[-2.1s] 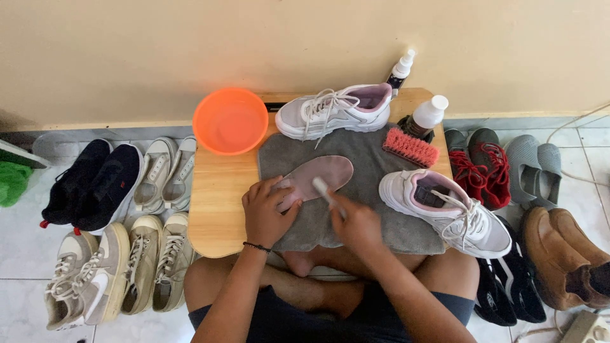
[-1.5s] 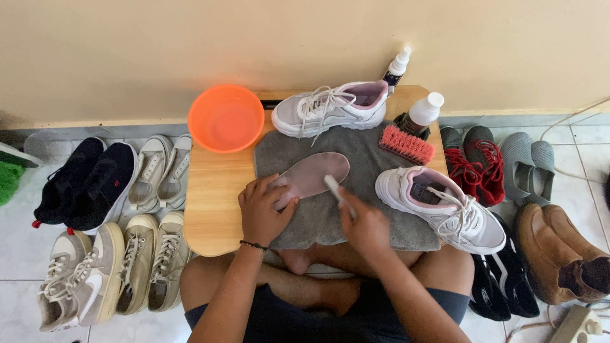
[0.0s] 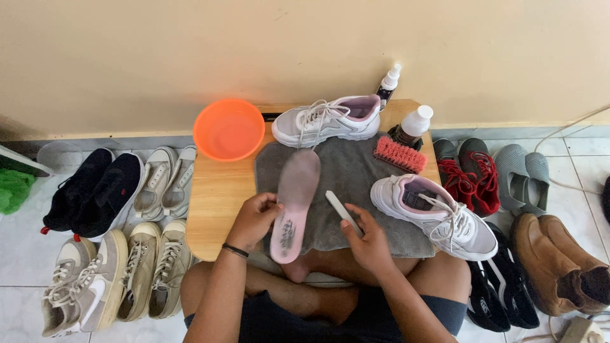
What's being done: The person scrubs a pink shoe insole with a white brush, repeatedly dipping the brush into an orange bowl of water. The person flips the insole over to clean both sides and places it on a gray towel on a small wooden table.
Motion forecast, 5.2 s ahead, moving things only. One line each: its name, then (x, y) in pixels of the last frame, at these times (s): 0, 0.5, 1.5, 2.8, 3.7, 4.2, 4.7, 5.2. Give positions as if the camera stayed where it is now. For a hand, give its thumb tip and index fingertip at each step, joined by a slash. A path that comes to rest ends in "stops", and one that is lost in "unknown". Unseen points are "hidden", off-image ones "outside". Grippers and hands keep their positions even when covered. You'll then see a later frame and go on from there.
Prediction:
pink shoe insole: (295, 203) (287, 195) (293, 201) (281, 200) (288, 198) stops
small white brush: (343, 212) (346, 209) (307, 187) (241, 130) (335, 200) (321, 202) (309, 213) (319, 203)
left hand: (280, 208)/(281, 202) (313, 220)/(320, 221) (286, 221)/(268, 198) (285, 223)/(265, 196) (288, 226)/(263, 204) (288, 226)/(265, 200) stops
right hand: (345, 224)/(347, 206) (349, 223)/(349, 208) (308, 199)/(308, 179) (252, 128)/(252, 129) (346, 211)/(342, 206) (329, 214)/(323, 200) (317, 223)/(311, 214) (327, 212)/(323, 204)

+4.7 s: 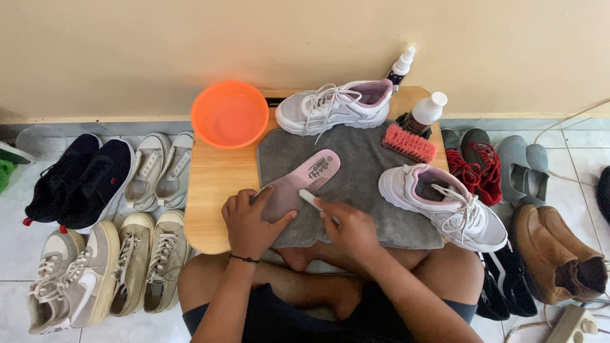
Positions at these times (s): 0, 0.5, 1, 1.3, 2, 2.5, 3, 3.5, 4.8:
small white brush: (316, 204) (327, 193) (326, 189) (316, 197) (333, 187) (326, 197) (327, 188) (326, 188) (331, 186)
right hand: (325, 214)/(319, 205) (335, 203)/(331, 195) (335, 200)/(335, 193) (323, 209)/(323, 201) (342, 200)/(340, 192) (333, 208)/(330, 198) (337, 201)/(336, 192) (333, 199)/(331, 191) (338, 197)/(336, 187)

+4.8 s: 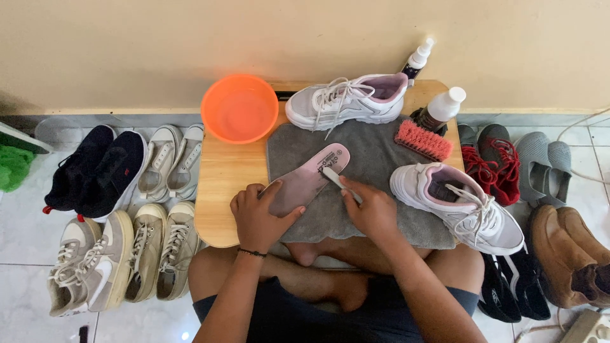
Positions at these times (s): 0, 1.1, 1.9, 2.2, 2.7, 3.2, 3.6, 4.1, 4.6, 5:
small white brush: (339, 182) (258, 115) (318, 149) (336, 168) (322, 179) (333, 165) (327, 167) (309, 188) (320, 182) (329, 169)
right hand: (346, 193)/(345, 183) (269, 120)/(267, 113) (332, 153)/(326, 152) (343, 180)/(339, 168) (333, 193)/(330, 183) (340, 179)/(337, 166) (334, 181)/(331, 169) (318, 201)/(312, 192) (331, 197)/(329, 186) (338, 184)/(336, 173)

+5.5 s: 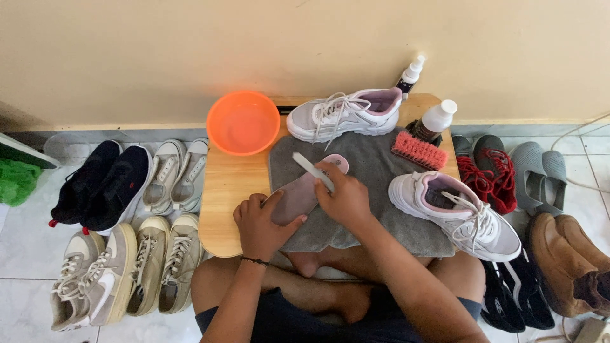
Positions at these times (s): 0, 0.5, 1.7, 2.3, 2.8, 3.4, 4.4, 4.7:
small white brush: (314, 171) (256, 127) (353, 182) (349, 178) (331, 189) (338, 172) (328, 174) (345, 168)
right hand: (317, 182)/(316, 168) (271, 132)/(268, 125) (358, 195)/(355, 180) (355, 194)/(351, 180) (339, 203)/(332, 191) (341, 186)/(339, 173) (334, 191)/(330, 177) (349, 184)/(346, 170)

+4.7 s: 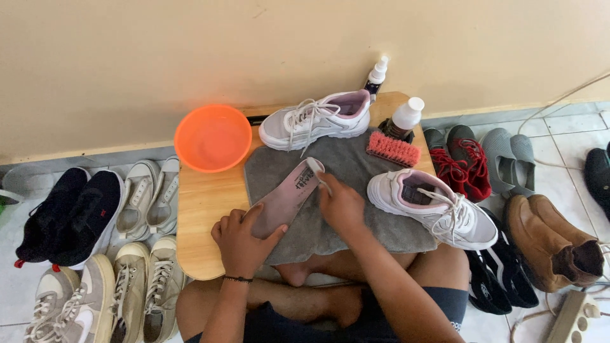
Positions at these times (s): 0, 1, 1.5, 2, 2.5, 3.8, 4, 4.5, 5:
small white brush: (318, 174) (319, 179) (309, 191) (316, 189) (320, 177) (294, 205) (285, 210) (314, 192) (310, 202)
right hand: (324, 190)/(319, 176) (324, 193)/(319, 180) (316, 206)/(311, 194) (325, 201)/(323, 194) (326, 189)/(324, 180) (305, 217)/(303, 207) (296, 225)/(290, 214) (316, 205)/(317, 196) (317, 216)/(313, 202)

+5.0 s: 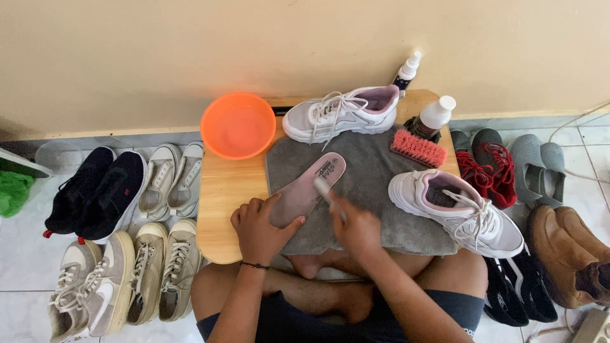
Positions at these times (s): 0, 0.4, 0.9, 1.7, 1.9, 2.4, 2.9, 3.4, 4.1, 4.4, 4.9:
small white brush: (328, 195) (344, 180) (337, 196) (331, 189) (332, 191) (314, 203) (322, 188) (307, 196) (310, 186) (291, 206) (299, 196)
right hand: (334, 210)/(331, 196) (350, 194)/(347, 179) (346, 210)/(341, 196) (342, 197)/(344, 192) (345, 174)/(353, 186) (330, 184)/(334, 192) (339, 171)/(344, 178) (323, 177)/(326, 185) (324, 167)/(328, 169) (302, 186)/(307, 191) (311, 175)/(316, 181)

